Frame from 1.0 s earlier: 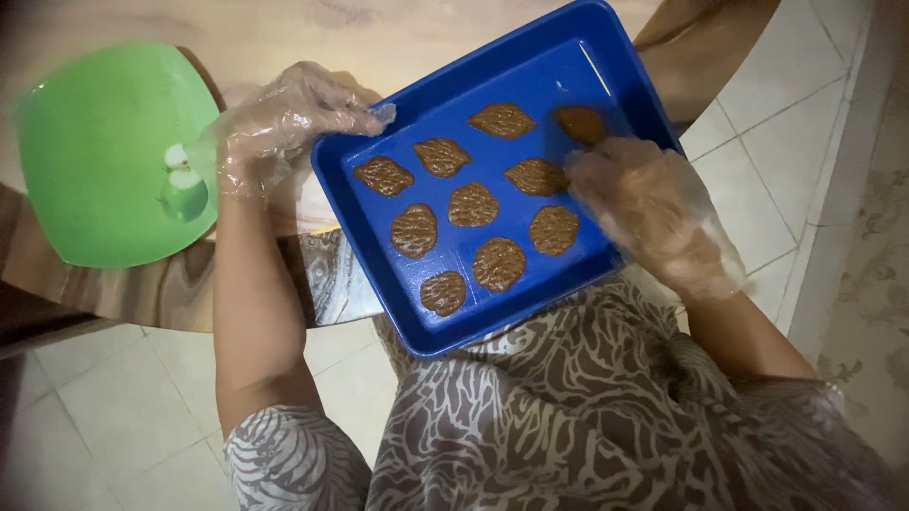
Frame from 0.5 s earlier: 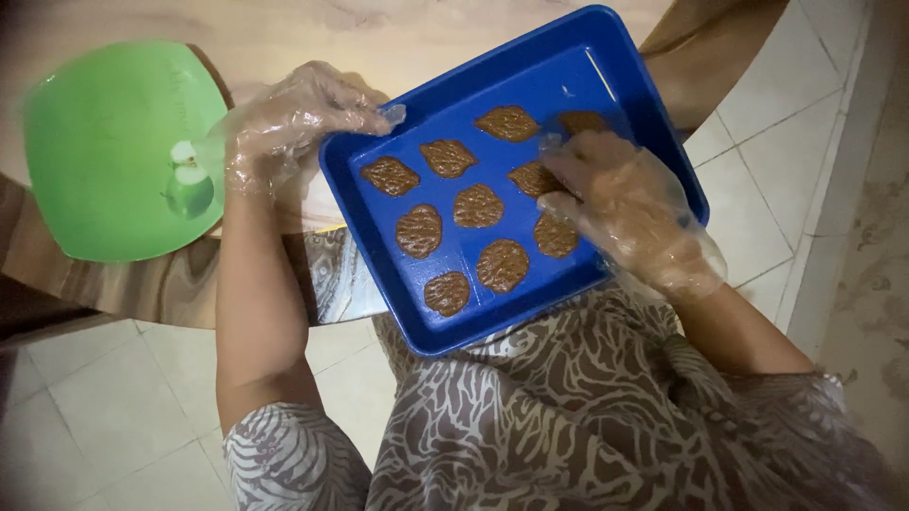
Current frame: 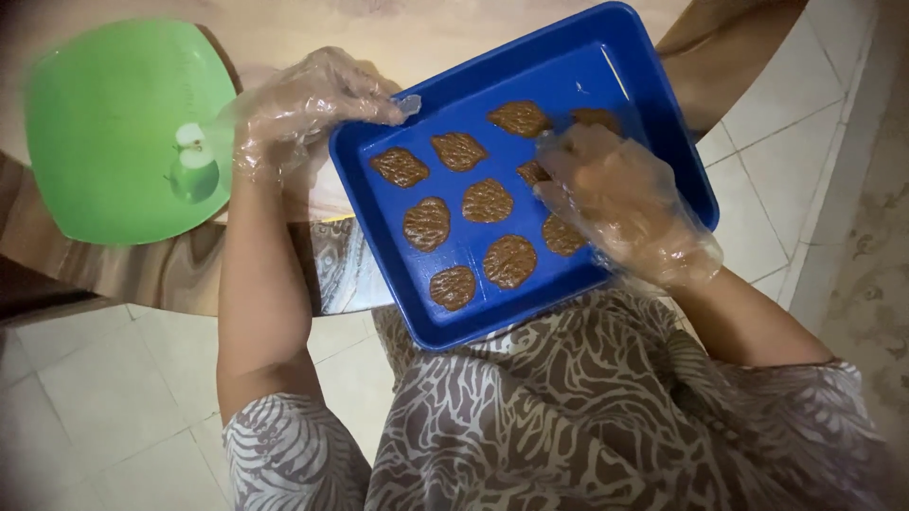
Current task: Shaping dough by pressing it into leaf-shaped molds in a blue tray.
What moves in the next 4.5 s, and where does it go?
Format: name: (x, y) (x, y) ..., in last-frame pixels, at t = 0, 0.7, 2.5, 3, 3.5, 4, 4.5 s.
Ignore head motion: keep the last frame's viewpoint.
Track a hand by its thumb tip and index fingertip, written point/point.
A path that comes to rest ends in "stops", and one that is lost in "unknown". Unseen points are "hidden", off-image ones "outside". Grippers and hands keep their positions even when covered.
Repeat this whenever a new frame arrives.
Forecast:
left hand: (402, 114)/(408, 115) (395, 116)/(406, 112) (413, 113)/(412, 129) (393, 109)/(396, 108) (399, 119)/(410, 121) (405, 115)/(391, 131) (404, 120)/(379, 135)
right hand: (536, 183)/(537, 157) (561, 164)/(544, 168) (438, 159)/(450, 143) (425, 143)/(445, 150) (493, 226)/(477, 177) (479, 207)/(462, 200) (459, 222)/(449, 195)

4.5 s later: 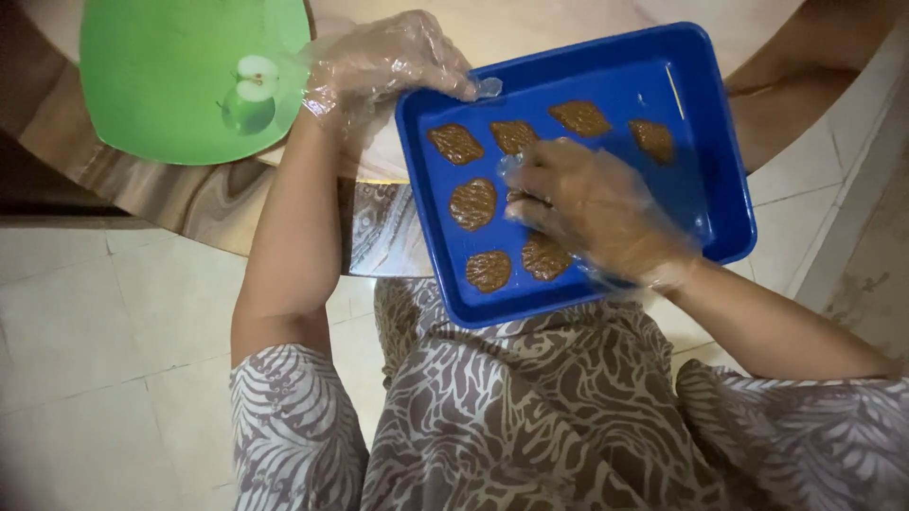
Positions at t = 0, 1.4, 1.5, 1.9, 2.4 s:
left hand: (478, 100)/(448, 110) (477, 100)/(468, 113) (476, 98)/(462, 111) (476, 93)/(471, 108) (478, 92)/(477, 102)
right hand: (508, 210)/(501, 184) (521, 206)/(516, 176) (525, 206)/(515, 174) (542, 203)/(530, 176) (550, 199)/(542, 182)

